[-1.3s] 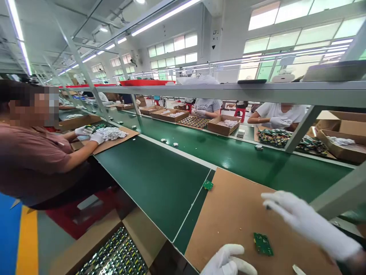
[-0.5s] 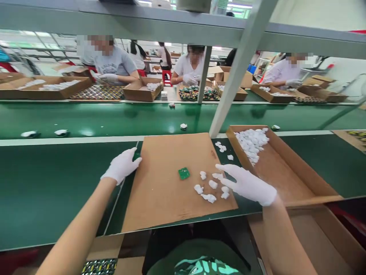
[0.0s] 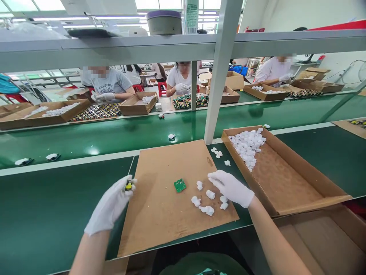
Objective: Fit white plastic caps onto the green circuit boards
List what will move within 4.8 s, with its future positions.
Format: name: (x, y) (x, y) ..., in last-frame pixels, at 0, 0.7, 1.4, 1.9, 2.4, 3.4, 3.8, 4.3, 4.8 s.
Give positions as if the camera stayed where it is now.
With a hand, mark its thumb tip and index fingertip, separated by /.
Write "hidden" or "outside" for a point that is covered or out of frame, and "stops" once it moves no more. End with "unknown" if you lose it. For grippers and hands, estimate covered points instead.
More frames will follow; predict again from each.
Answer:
green circuit board: (129, 186) (189, 198) (177, 190) (182, 192) (185, 203) (180, 211) (180, 215) (185, 224) (187, 222)
white plastic cap: (210, 194) (210, 192) (200, 199) (193, 196) (192, 200) (186, 216) (184, 218) (190, 226) (192, 224)
left hand: (132, 181)/(135, 180) (184, 189)/(191, 186) (174, 183)/(189, 189) (177, 191)/(184, 181) (184, 212)/(182, 195) (183, 202)/(190, 216) (187, 211)/(199, 215) (196, 228)/(201, 233) (187, 208)/(193, 231)
right hand: (213, 180)/(207, 179) (210, 185)/(206, 183) (202, 189)/(199, 194) (190, 200)/(187, 188) (189, 202)/(188, 195) (185, 225)/(184, 209) (183, 233)/(183, 212) (190, 246)/(186, 228) (194, 227)/(186, 215)

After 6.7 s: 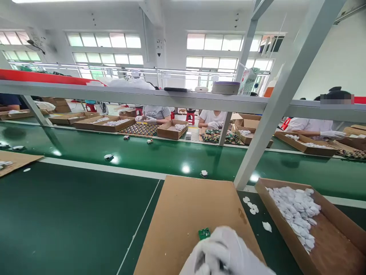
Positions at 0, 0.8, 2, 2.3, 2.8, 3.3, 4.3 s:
green circuit board: (204, 234) (212, 241) (232, 265) (227, 271) (234, 274) outside outside
white plastic cap: hidden (236, 246) (250, 268) (240, 270) (240, 273) outside outside
left hand: (216, 247)/(215, 250) (206, 243)/(212, 229) (222, 265)/(223, 248) outside/(219, 253) outside/(226, 250) outside outside
right hand: (208, 257)/(201, 246) (232, 251)/(232, 246) outside/(235, 270) outside/(235, 264) outside outside outside

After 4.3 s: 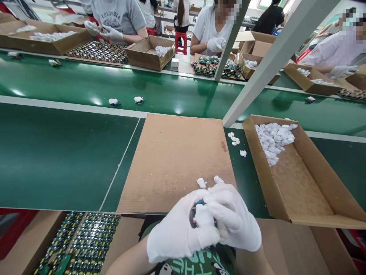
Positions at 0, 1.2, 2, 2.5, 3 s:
green circuit board: (200, 214) (205, 225) (209, 225) (205, 217) (204, 214)
white plastic cap: (204, 216) (209, 227) (213, 231) (209, 219) (208, 215)
left hand: (225, 237)/(217, 219) (220, 223)/(215, 242) (220, 226)/(211, 251) (225, 234)/(225, 228) (225, 227)/(220, 223)
right hand: (206, 215)/(200, 209) (209, 239)/(205, 209) (198, 239)/(197, 211) (212, 226)/(207, 204) (214, 232)/(206, 205)

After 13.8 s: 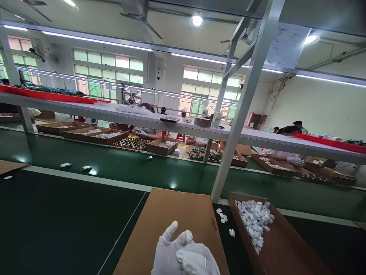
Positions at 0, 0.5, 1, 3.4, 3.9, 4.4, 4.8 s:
black smartphone: (169, 119) (169, 119) (169, 119) hidden (153, 184) (160, 230) (160, 227)
left hand: (181, 221)/(184, 236) (188, 215)/(191, 231) (184, 214)/(187, 233) unknown

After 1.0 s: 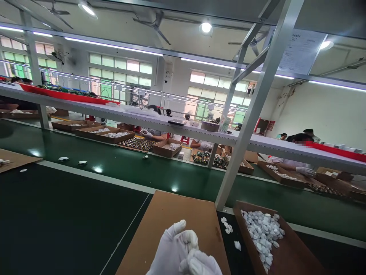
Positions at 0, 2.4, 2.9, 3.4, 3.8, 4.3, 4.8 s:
black smartphone: (177, 122) hidden (160, 187) (166, 236) (166, 232) stops

